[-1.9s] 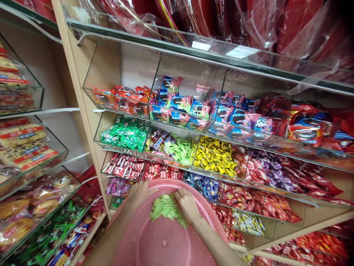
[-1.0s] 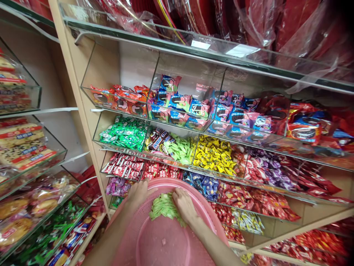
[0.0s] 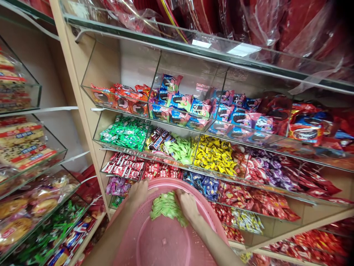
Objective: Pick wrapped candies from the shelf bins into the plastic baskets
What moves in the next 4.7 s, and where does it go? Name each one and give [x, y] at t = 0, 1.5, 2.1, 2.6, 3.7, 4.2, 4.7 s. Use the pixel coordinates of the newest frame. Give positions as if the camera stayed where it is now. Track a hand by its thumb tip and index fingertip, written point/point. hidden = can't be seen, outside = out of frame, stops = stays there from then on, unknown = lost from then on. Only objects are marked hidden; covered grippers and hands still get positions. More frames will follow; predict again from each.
right hand: [180, 194]/[177, 194] [180, 195]/[176, 195] [189, 198]/[184, 195] unknown

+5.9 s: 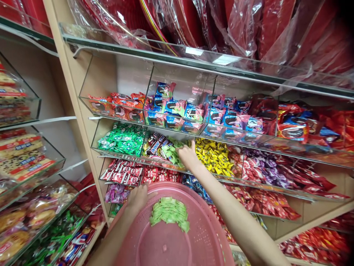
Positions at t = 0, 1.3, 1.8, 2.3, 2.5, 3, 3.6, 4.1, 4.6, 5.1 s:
handful of light green candies: [178, 150] [166, 196] [176, 204] [176, 204] [176, 205] hidden hidden hidden hidden hidden
right hand: [182, 152]/[178, 153] [166, 196]/[165, 196] [183, 198]/[178, 198] unknown

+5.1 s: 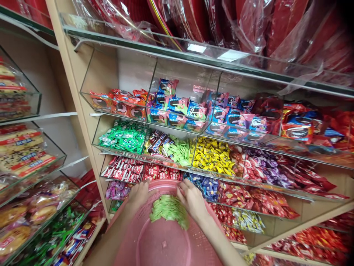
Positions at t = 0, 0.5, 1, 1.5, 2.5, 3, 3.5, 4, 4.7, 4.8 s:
handful of light green candies: hidden [180, 150] [176, 149] [174, 148] [179, 148] [179, 148] [178, 146] [177, 146] [167, 186] [162, 205]
right hand: [179, 187]/[177, 188] [184, 164]/[180, 163] [177, 146]/[177, 149] [174, 149]/[174, 149] [177, 157]/[180, 154] [182, 154]/[180, 153] [178, 152]/[177, 152] [178, 147]/[176, 145] [166, 190]/[162, 187] [162, 209]/[158, 208]

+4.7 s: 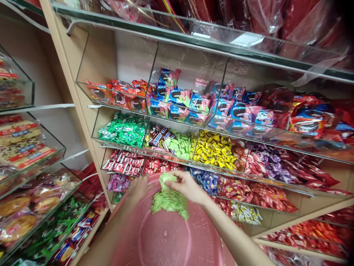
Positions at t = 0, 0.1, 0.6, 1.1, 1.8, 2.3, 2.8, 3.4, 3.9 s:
handful of light green candies: [168, 180] [162, 198] [158, 219] [158, 220] [159, 220] [159, 220] [159, 217] stops
right hand: [166, 183]/[163, 180] [162, 202]/[159, 200] [157, 225]/[155, 220] [156, 225]/[155, 213] [162, 227]/[160, 221] [163, 226]/[156, 220] unknown

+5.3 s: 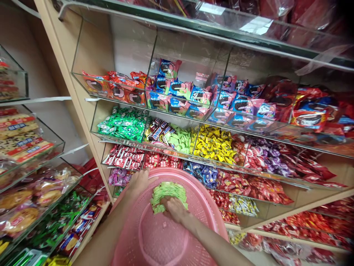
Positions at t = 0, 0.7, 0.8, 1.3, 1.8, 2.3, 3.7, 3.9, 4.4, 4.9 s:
right hand: [166, 211]/[162, 207] [164, 211]/[162, 205] [164, 211]/[161, 205] [163, 208]/[162, 198] [164, 206]/[162, 202] [162, 206]/[161, 198] [154, 208]/[160, 199] [153, 207]/[160, 199] [163, 206]/[165, 201] [162, 204]/[164, 199]

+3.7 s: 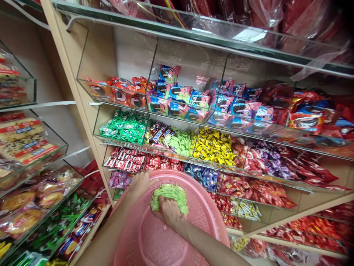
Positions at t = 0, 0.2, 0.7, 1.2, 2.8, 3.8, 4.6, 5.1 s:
pink plastic basket: [168, 222] [167, 223] [167, 222] [167, 222] [167, 221] [167, 218] [167, 209] [167, 215]
right hand: [155, 211]/[161, 202] [154, 210]/[161, 202] [164, 208]/[165, 203] [162, 206]/[164, 202] [172, 217]/[168, 219] [168, 212]/[165, 213] [180, 142]/[181, 138] [182, 140]/[182, 140]

